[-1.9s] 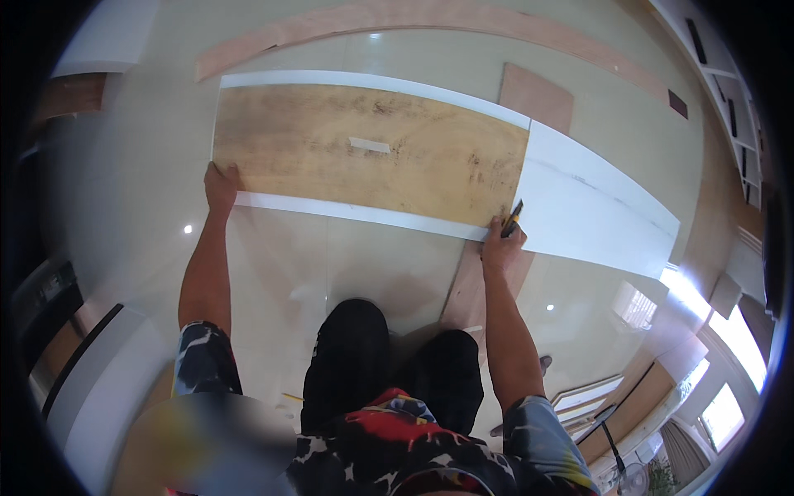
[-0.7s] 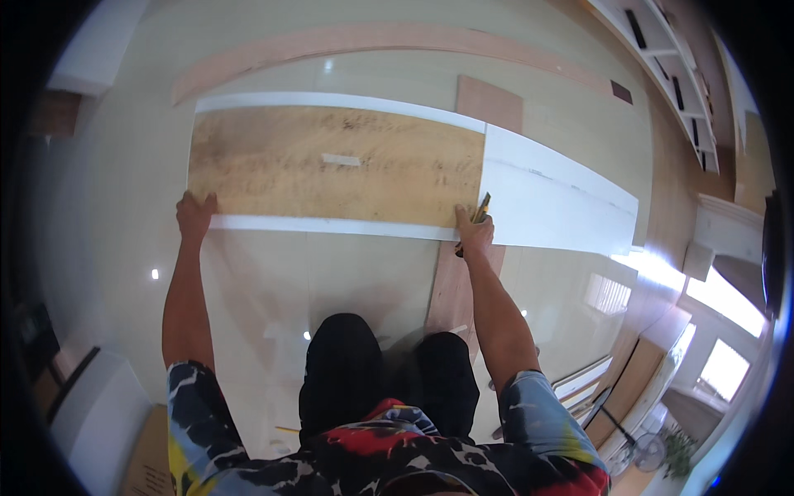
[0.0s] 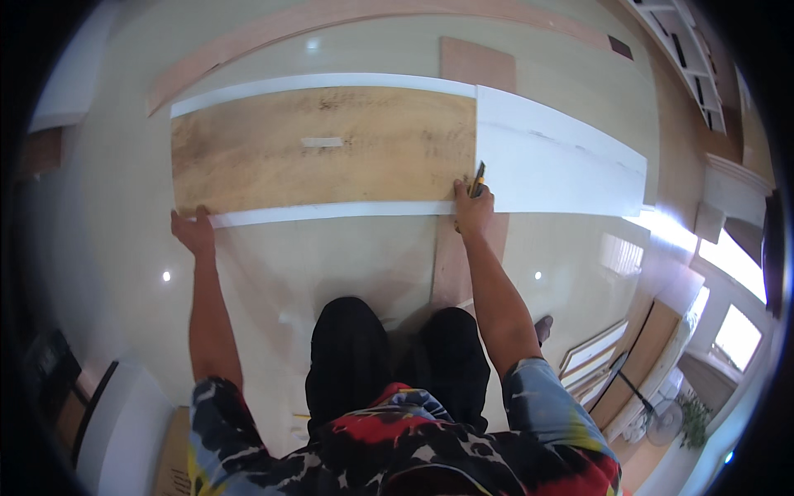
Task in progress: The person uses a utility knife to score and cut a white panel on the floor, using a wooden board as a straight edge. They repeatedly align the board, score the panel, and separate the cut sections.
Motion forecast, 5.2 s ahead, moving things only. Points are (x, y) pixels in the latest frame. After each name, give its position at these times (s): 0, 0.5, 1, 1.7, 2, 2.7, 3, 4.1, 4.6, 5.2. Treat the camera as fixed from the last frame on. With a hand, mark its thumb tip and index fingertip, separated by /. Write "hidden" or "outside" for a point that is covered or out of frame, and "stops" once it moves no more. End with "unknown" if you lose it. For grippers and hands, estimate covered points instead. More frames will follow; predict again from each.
wooden board: (323, 144) (322, 144) (318, 145) (294, 183) (348, 215) (470, 262) (541, 269) (610, 362) (586, 368) (583, 366)
yellow and black utility knife: (476, 184) (475, 191) (477, 191) (436, 248) (504, 296) (584, 387) (627, 431) (621, 483) (611, 488) (613, 484)
shorter white panel: (320, 81) (320, 81) (320, 81) (320, 81) (320, 81) (320, 81) (320, 81) (194, 252) (180, 262) (180, 262)
longer white panel: (562, 155) (562, 155) (562, 155) (562, 155) (562, 155) (562, 155) (562, 155) (562, 155) (564, 179) (580, 174)
left hand: (198, 205)/(174, 208) (318, 215)/(318, 215) (320, 208)/(320, 211) (296, 238)/(295, 244) (352, 283)/(353, 268) (377, 275)/(379, 262) (369, 219)/(374, 219) (186, 296)/(180, 301) (478, 197)/(469, 210) (495, 187)/(496, 194)
right hand: (458, 185)/(474, 193) (458, 191)/(474, 198) (460, 198)/(473, 198) (416, 244)/(418, 247) (489, 294)/(483, 277) (577, 386)/(571, 362) (618, 431)/(620, 407) (621, 472)/(623, 456) (608, 474)/(605, 469) (612, 469)/(612, 471)

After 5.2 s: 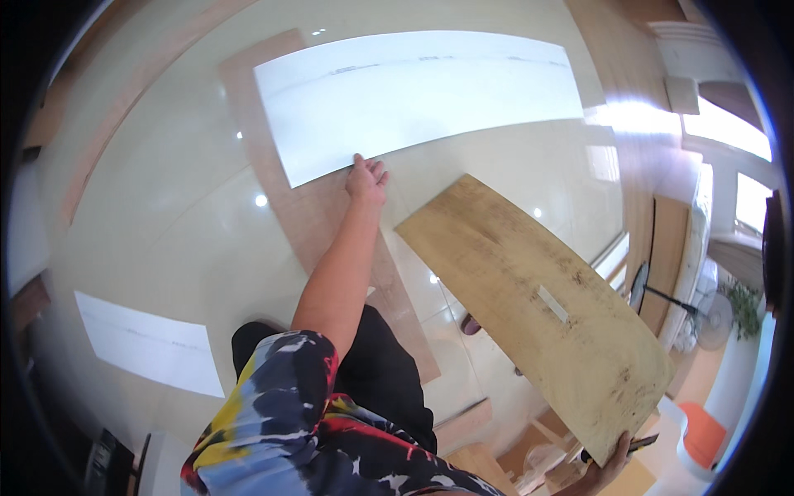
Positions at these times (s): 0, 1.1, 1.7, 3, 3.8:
wooden board: (555, 306) (575, 270) (345, 139) (261, 173) (275, 154)
yellow and black utility knife: (635, 445) (663, 462) (504, 170) (386, 159) (409, 156)
longer white panel: (424, 91) (368, 123) stops
left hand: (356, 154)/(367, 159) (255, 248)/(262, 247) (205, 262)/(209, 262) (188, 262)/(192, 265) (161, 271)/(151, 275)
right hand: (626, 429)/(634, 426) (652, 452)/(662, 427) (486, 168)/(492, 175) (371, 164)/(376, 166) (396, 152)/(398, 148)

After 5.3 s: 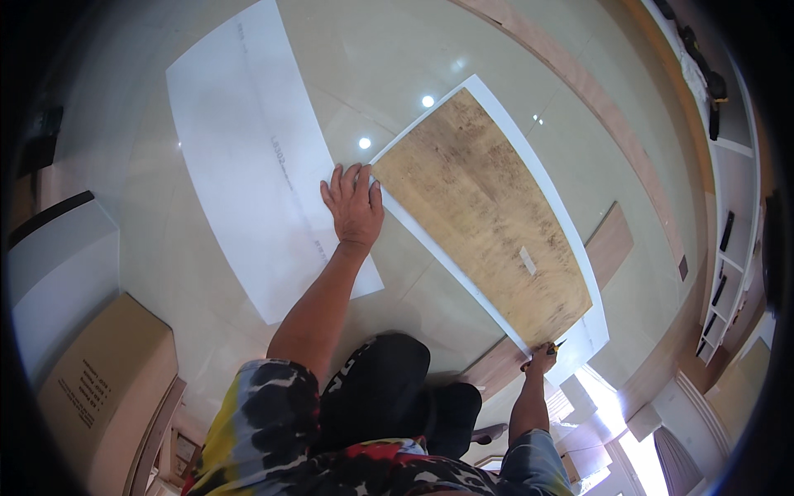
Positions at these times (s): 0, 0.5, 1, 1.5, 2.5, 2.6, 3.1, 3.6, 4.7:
wooden board: (499, 226) (499, 227) (480, 227) (511, 252) (504, 239) stops
yellow and black utility knife: (548, 351) (549, 351) (536, 341) (525, 373) (536, 364) (539, 361) (541, 347) (527, 367) (515, 357)
longer white panel: (586, 337) (586, 337) (586, 337) (574, 355) (582, 333) (584, 331) (587, 319) stops
right hand: (545, 343)/(545, 343) (546, 344)/(547, 343) (534, 337)/(540, 338) (524, 362)/(522, 363) (540, 350)/(539, 356) (543, 344)/(541, 350) (544, 336)/(541, 342) (531, 353)/(525, 356) (513, 358)/(504, 356)

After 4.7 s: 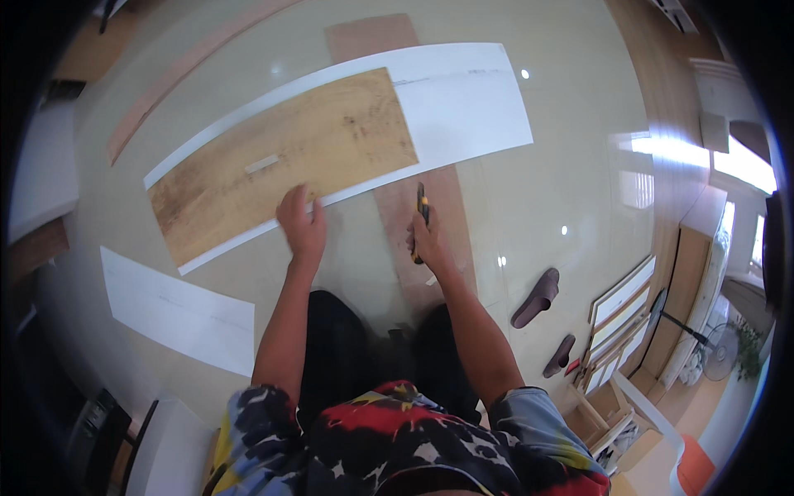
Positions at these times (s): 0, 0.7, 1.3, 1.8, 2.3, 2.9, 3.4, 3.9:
yellow and black utility knife: (423, 211) (396, 93) (389, 87) (406, 138) (428, 201) (386, 76) stops
left hand: (316, 203)/(303, 187) (377, 124)/(364, 104) (378, 128)/(365, 107) (377, 121)/(363, 101) (377, 121)/(362, 100) (379, 126)/(359, 107) stops
right hand: (416, 214)/(415, 220) (396, 106)/(404, 108) (389, 100)/(400, 101) (409, 152)/(416, 153) (430, 208)/(437, 207) (385, 86)/(395, 91) stops

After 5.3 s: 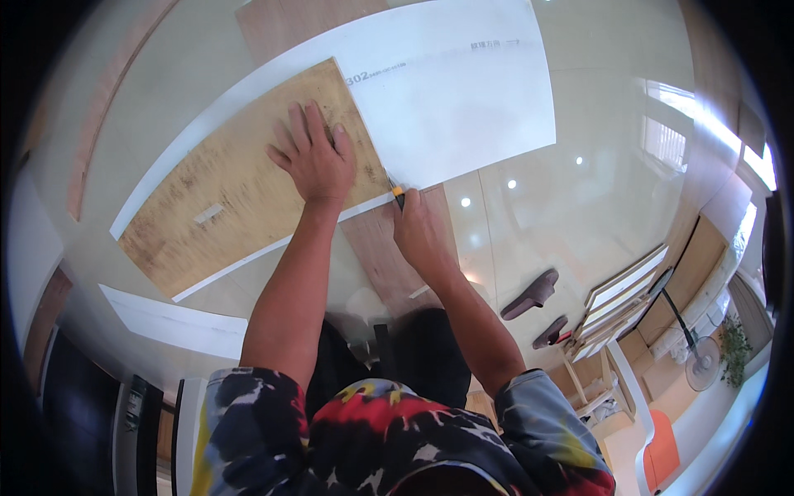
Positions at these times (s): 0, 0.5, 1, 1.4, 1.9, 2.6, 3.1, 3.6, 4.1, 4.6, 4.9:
yellow and black utility knife: (397, 192) (416, 190) (349, 60) (345, 59) (343, 55) (383, 151) (413, 225) (356, 54) (349, 61) stops
right hand: (396, 205)/(405, 201) (406, 201)/(415, 199) (345, 77)/(363, 81) (343, 74)/(361, 77) (343, 71)/(360, 74) (382, 165)/(396, 168) (415, 238)/(423, 231) (351, 73)/(369, 75) (348, 79)/(365, 81) stops

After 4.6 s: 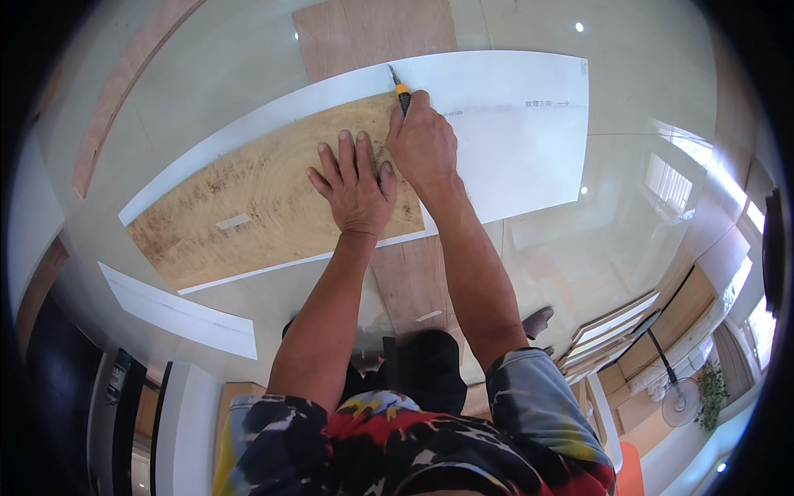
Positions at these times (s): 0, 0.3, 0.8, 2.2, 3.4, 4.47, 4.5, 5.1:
yellow and black utility knife: (402, 92) (401, 89) (402, 90) (434, 257) (396, 88) (398, 94) (398, 94) (398, 106)
right hand: (396, 110)/(413, 115) (396, 109)/(412, 114) (396, 107)/(413, 112) (430, 267)/(440, 266) (392, 108)/(409, 112) (394, 112)/(410, 116) (393, 112)/(410, 116) (398, 137)/(414, 132)

